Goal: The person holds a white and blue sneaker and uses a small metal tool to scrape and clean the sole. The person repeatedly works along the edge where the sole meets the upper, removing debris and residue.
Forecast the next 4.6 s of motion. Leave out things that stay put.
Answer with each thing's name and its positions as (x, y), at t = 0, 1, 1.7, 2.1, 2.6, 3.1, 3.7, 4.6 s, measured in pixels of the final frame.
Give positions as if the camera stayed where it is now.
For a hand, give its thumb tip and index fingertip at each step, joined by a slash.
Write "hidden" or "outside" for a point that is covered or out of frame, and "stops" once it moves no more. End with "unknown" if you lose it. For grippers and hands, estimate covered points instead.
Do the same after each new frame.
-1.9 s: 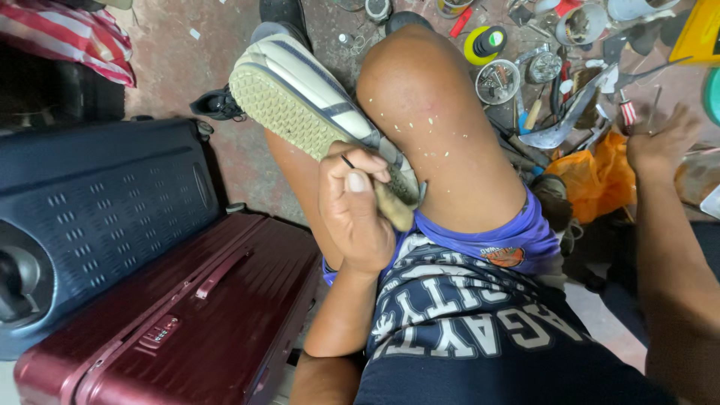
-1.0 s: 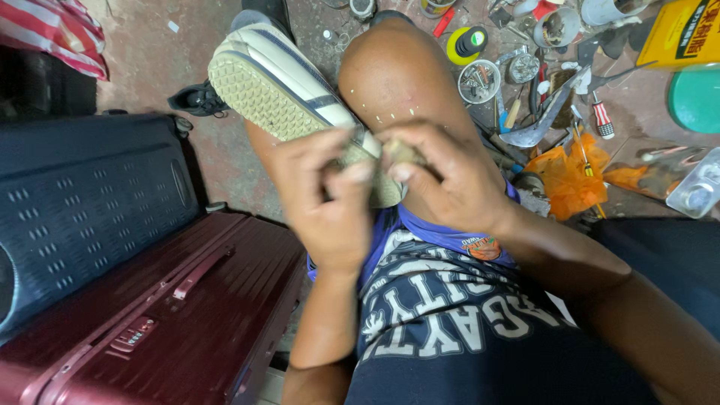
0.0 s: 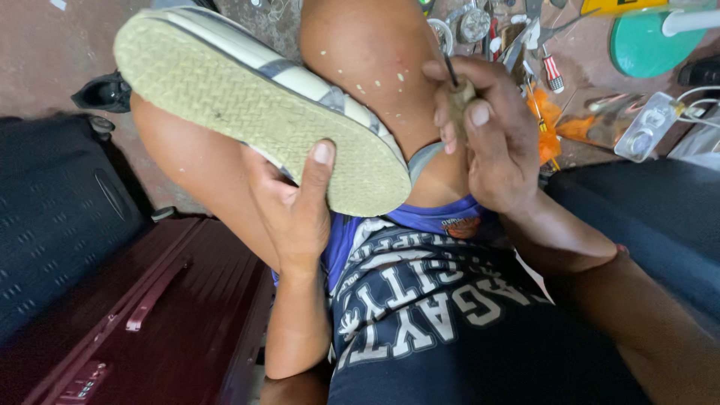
white and blue sneaker: (264, 110) (241, 90) (245, 87) (251, 85) (254, 83) (252, 88) stops
wooden-handled metal scraping tool: (458, 92) (385, 135) (389, 133) (381, 126) (386, 124) (380, 113) (366, 100) (383, 126)
left hand: (316, 144)/(260, 107) (285, 118)/(248, 93) (292, 108)/(248, 84) (303, 111)/(246, 82) (306, 111)/(253, 86) (308, 115)/(241, 91) (308, 120)/(258, 93) (312, 123)/(260, 95)
right hand: (476, 110)/(447, 74) (417, 169)/(400, 139) (413, 162)/(399, 131) (404, 161)/(393, 130) (403, 163)/(401, 129) (403, 163)/(390, 117) (396, 140)/(380, 102) (409, 166)/(397, 132)

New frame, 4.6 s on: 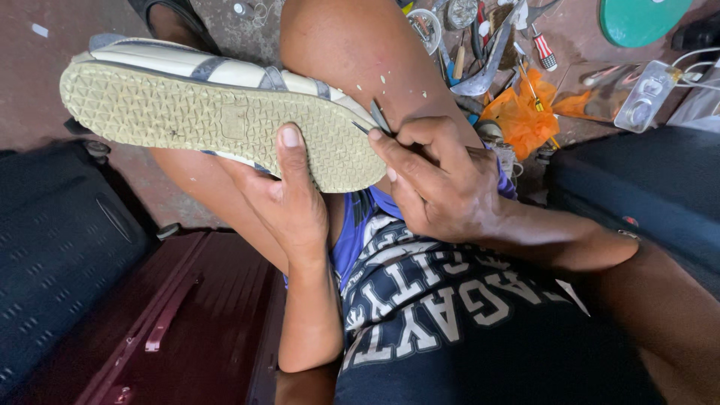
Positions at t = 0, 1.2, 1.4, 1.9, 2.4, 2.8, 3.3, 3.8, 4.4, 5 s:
white and blue sneaker: (223, 113) (232, 120) (226, 119) (229, 121) (229, 119) (235, 109) stops
wooden-handled metal scraping tool: (363, 129) (371, 134) (364, 140) (352, 127) (346, 126) (356, 124) (353, 117) (334, 107) (357, 124) (334, 108)
left hand: (290, 135)/(235, 112) (295, 145)/(246, 125) (292, 148)/(244, 126) (298, 141)/(214, 117) (282, 138)/(229, 116) (286, 130)/(219, 102) (295, 130)/(219, 105) (301, 139)/(242, 117) stops
right hand: (396, 167)/(378, 135) (403, 165)/(384, 134) (398, 172)/(380, 146) (385, 163)/(361, 134) (381, 156)/(361, 127) (391, 164)/(373, 130) (391, 151)/(367, 124) (366, 134)/(344, 111) (394, 162)/(374, 132) (362, 133)/(346, 111)

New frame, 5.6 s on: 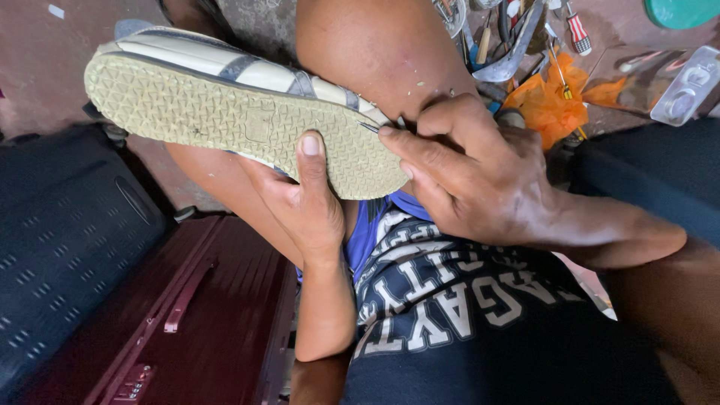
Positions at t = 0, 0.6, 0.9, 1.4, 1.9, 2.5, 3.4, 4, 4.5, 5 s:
white and blue sneaker: (248, 110) (245, 117) (253, 119) (267, 133) (286, 130) (282, 129) (277, 127) (283, 131) (278, 130) (271, 136)
wooden-handled metal scraping tool: (372, 128) (356, 121) (340, 117) (355, 133) (368, 147) (343, 134) (342, 133) (349, 144) (328, 133) (295, 129)
left hand: (312, 140)/(262, 116) (313, 146)/(244, 120) (318, 143)/(231, 121) (323, 161)/(249, 128) (354, 168)/(295, 131) (344, 159)/(276, 127) (348, 160)/(269, 125) (346, 155)/(255, 123) (347, 161)/(258, 126) (339, 159)/(248, 126)
right hand: (410, 162)/(388, 133) (395, 150)/(372, 126) (380, 141)/(354, 121) (390, 166)/(351, 136) (412, 170)/(385, 151) (391, 162)/(359, 137) (383, 158)/(353, 140) (387, 171)/(359, 149) (369, 159)/(340, 136) (350, 160)/(317, 136)

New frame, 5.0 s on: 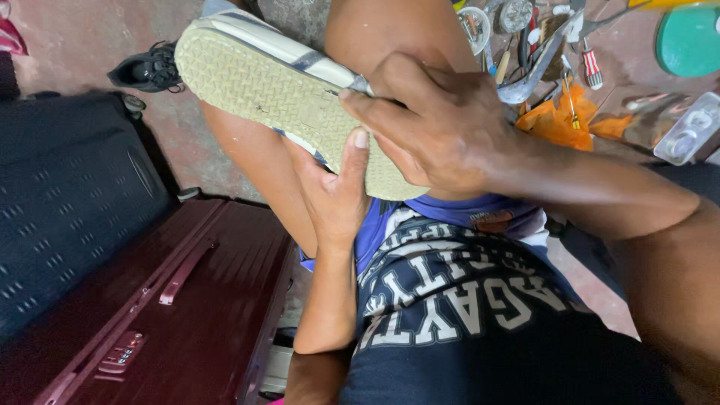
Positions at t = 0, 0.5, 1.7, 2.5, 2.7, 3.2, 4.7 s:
white and blue sneaker: (302, 104) (351, 118) hidden (352, 119) (347, 122) (343, 119) (356, 119)
wooden-handled metal scraping tool: (334, 93) (411, 131) (414, 141) (406, 126) (398, 123) (387, 112) (401, 119)
left hand: (365, 135)/(281, 91) (348, 148)/(316, 110) unknown
right hand: (382, 132)/(357, 101) (442, 163)/(433, 136) (449, 172)/(434, 146) (434, 162)/(419, 132) (432, 156)/(414, 126) (416, 145)/(399, 113) (443, 153)/(426, 128)

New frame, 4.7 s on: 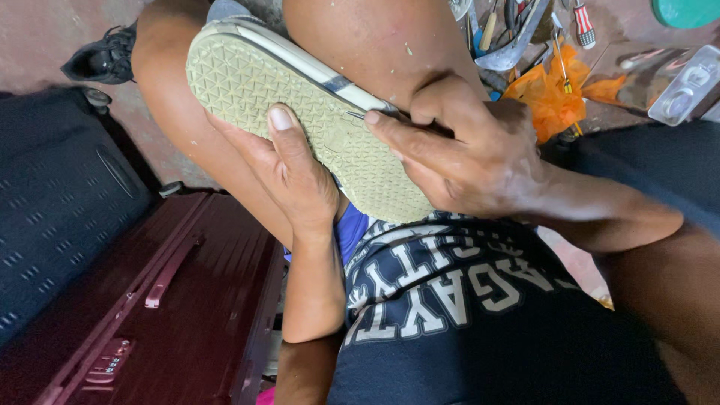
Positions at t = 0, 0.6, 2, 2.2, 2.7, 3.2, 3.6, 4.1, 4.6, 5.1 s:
wooden-handled metal scraping tool: (358, 115) (325, 99) (317, 93) (339, 107) (323, 96) (314, 95) (303, 81) (307, 95) (307, 89) (289, 74)
right hand: (407, 146)/(383, 123) (376, 133)/(347, 105) (360, 135)/(338, 94) (381, 144)/(358, 107) (366, 129)/(332, 97) (366, 133)/(329, 100) (345, 128)/(311, 85) (358, 135)/(323, 101) (358, 127)/(320, 93) (333, 121)/(294, 78)

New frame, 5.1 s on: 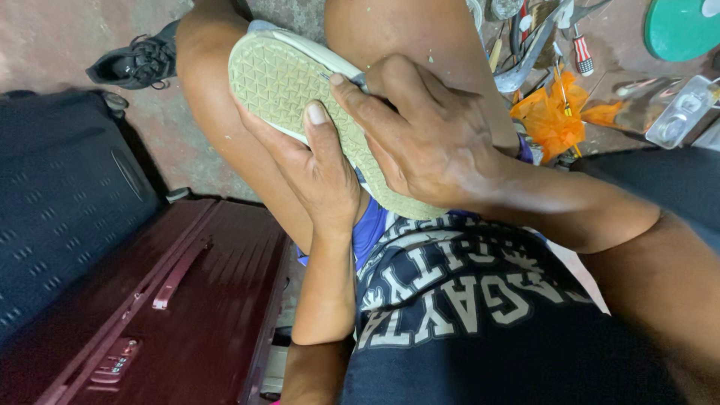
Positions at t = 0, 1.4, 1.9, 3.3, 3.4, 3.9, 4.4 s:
wooden-handled metal scraping tool: (326, 77) (312, 71) (343, 93) (347, 87) (345, 86) (328, 75) (312, 68)
right hand: (364, 123)/(332, 80) (352, 116)/(318, 70) (386, 131)/(358, 91) (384, 130)/(361, 85) (384, 131)/(358, 87) (365, 121)/(339, 76) (356, 126)/(320, 69)

